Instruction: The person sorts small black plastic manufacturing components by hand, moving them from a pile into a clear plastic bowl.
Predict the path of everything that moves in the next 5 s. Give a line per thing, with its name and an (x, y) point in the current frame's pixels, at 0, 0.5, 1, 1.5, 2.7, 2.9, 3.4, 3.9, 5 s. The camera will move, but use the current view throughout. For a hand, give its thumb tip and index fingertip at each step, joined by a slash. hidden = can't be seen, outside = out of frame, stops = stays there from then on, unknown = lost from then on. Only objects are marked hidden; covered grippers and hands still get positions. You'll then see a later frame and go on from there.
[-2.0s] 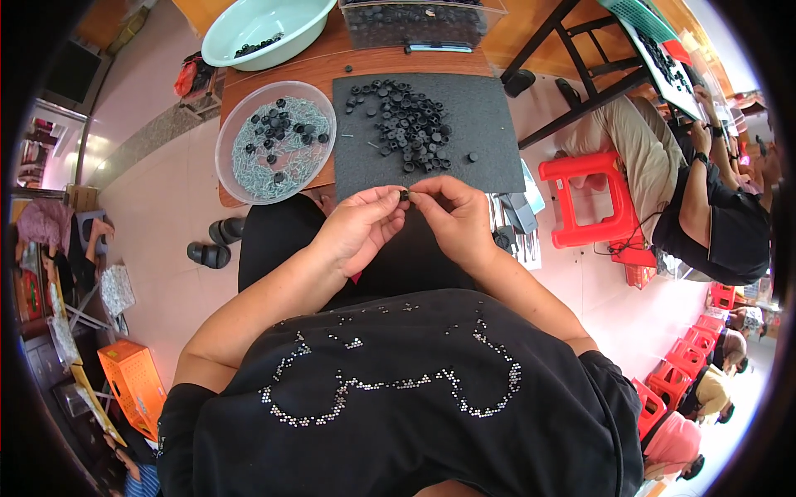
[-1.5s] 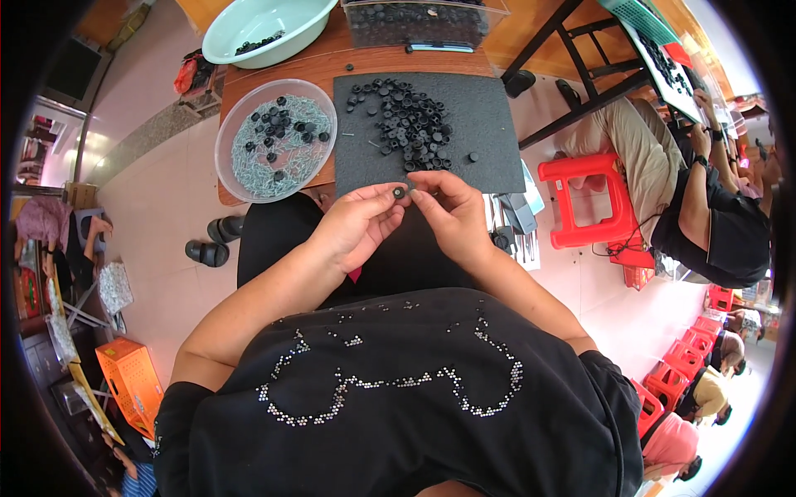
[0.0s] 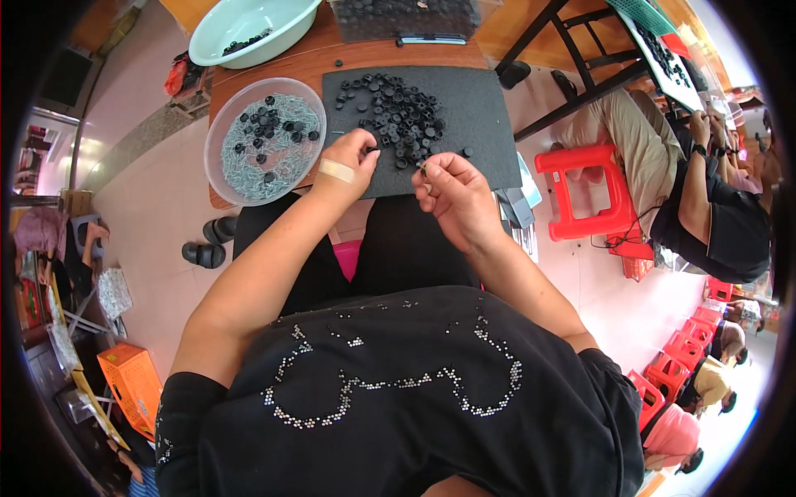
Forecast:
small black plastic insert: (422, 168) (407, 187) (405, 188) (409, 190) (405, 195) (406, 193) (407, 192) (409, 190) (399, 202)
round black plastic cap: (371, 150) (390, 182) (398, 186) (391, 186) (397, 189) (398, 188) (402, 187) (404, 186) (398, 202)
left hand: (378, 150)/(377, 139) (387, 185)/(393, 166) (391, 185)/(397, 167) (380, 185)/(392, 172) (386, 190)/(399, 175) (388, 189)/(400, 173) (393, 193)/(405, 173) (397, 192)/(406, 170) (397, 213)/(406, 193)
right hand: (437, 163)/(433, 162) (411, 189)/(416, 177) (411, 196)/(415, 183) (418, 195)/(418, 178) (409, 201)/(415, 189) (410, 201)/(418, 190) (413, 199)/(419, 188) (414, 197)/(421, 189) (404, 210)/(419, 199)

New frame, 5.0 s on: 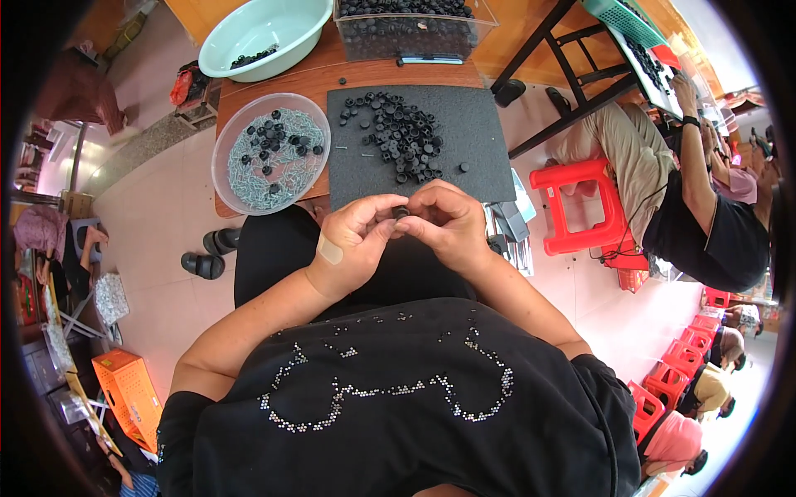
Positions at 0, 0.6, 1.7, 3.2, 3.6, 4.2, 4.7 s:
left hand: (398, 223)/(407, 204) (394, 222)/(396, 203) (392, 231)/(402, 213) (396, 225)/(402, 204) (391, 225)/(399, 207) (394, 223)/(401, 199) (387, 228)/(391, 190)
right hand: (405, 220)/(419, 210) (395, 226)/(407, 216) (397, 235)/(416, 227) (407, 226)/(414, 216) (399, 228)/(403, 220) (402, 217)/(406, 215) (388, 221)/(395, 216)

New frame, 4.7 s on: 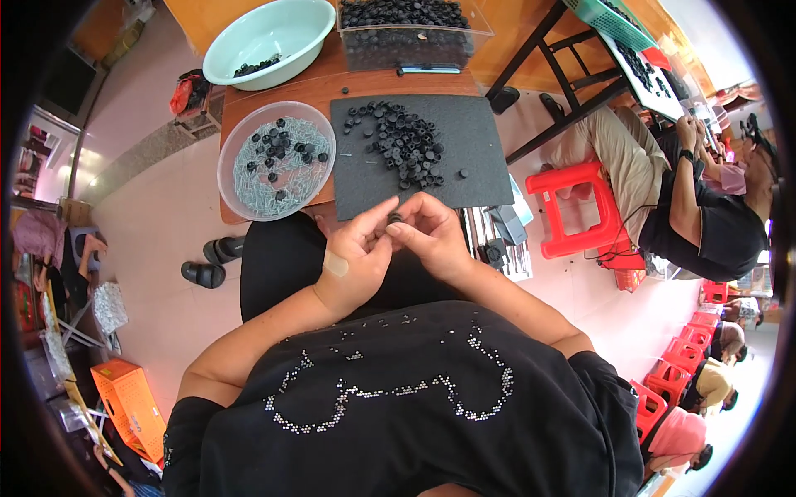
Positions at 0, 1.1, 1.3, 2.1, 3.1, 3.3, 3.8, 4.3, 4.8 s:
small black plastic insert: hidden hidden hidden (347, 208) (343, 215) (351, 214) (358, 217) (362, 205) (377, 186)
thin metal spring: (371, 162) (371, 162) (371, 162) (371, 162) (358, 176) (354, 209) (356, 213) (364, 204) (379, 185)
left hand: (395, 231)/(398, 194) (341, 242)/(344, 215) (341, 239)/(343, 213) (343, 221)/(354, 216) (332, 212)/(341, 204) (341, 210)/(352, 203) (350, 213)/(360, 209) (354, 199)/(370, 192) (370, 183)/(385, 174)
right hand: (396, 224)/(402, 219) (395, 22)/(400, 20) (389, 66)/(390, 67) (356, 209)/(353, 197) (370, 178)/(368, 171) (361, 201)/(362, 201) (368, 211)/(369, 209) (375, 206)/(370, 191) (388, 188)/(389, 176)

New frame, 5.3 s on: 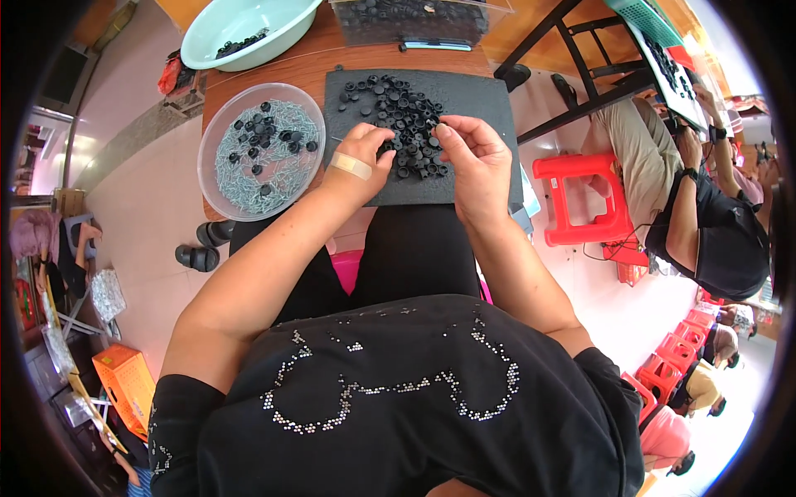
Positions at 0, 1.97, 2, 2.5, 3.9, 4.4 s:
small black plastic insert: (434, 125) (376, 182) (376, 182) (373, 186) (376, 192) (372, 194)
round black plastic cap: (388, 145) (360, 177) (360, 176) (365, 182) (368, 188) (366, 189)
left hand: (392, 148)/(393, 131) (347, 173)/(369, 168) (347, 175)/(370, 169) (354, 181)/(377, 170) (358, 191)/(371, 168) (356, 192)/(366, 173)
right hand: (444, 126)/(445, 118) (382, 188)/(383, 173) (384, 188)/(384, 173) (383, 190)/(381, 175) (383, 200)/(387, 182) (380, 201)/(384, 188)

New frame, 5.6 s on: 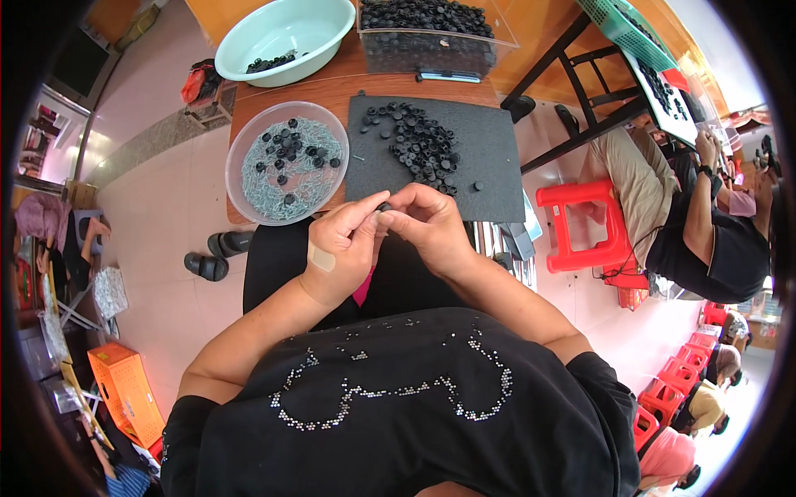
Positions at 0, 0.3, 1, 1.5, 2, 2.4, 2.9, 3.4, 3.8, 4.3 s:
small black plastic insert: hidden hidden hidden (400, 144) (350, 225) (343, 218) (355, 225) (358, 220) (362, 216) (366, 210)
thin metal spring: (358, 158) (358, 158) (358, 158) (358, 158) (358, 158) (359, 160) (358, 222) (365, 234) (364, 229) (371, 210)
left hand: (383, 213)/(391, 193) (373, 219)/(383, 198) (344, 244)/(348, 219) (346, 238)/(354, 229) (343, 220)/(356, 217) (343, 219)/(347, 210) (347, 221)/(357, 216) (367, 234)/(373, 227) (359, 224)/(370, 220) (358, 208)/(367, 199)
right hand: (389, 214)/(394, 208) (381, 216)/(387, 210) (427, 39)/(436, 35) (409, 138)/(410, 136) (355, 227)/(355, 221) (368, 162)/(374, 160) (374, 223)/(374, 221) (380, 234)/(378, 229) (376, 229)/(370, 226) (381, 216)/(374, 202)

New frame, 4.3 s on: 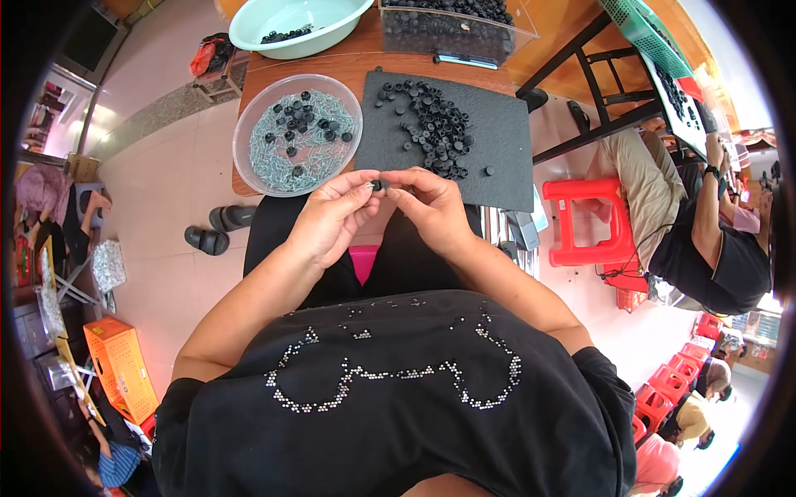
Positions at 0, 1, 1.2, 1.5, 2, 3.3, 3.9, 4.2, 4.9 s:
small black plastic insert: (377, 185) (449, 138) (450, 136) (446, 136) (397, 189) (401, 187) (389, 191) (382, 193) (382, 201)
round black plastic cap: hidden hidden hidden (405, 114) (380, 185) (395, 184) (389, 190) (382, 192) (382, 199)
left hand: (369, 183)/(379, 174) (404, 112)/(405, 96) (402, 112)/(404, 101) (400, 111)/(407, 103) (365, 181)/(383, 165) (389, 187)/(401, 167) (390, 198)/(397, 173) (383, 197)/(394, 176) (375, 208)/(390, 170)
right hand: (392, 192)/(386, 177) (461, 137)/(465, 132) (462, 135)/(461, 127) (456, 138)/(454, 128) (406, 196)/(406, 180) (412, 193)/(411, 177) (398, 193)/(401, 181) (390, 197)/(390, 191) (386, 205)/(393, 196)

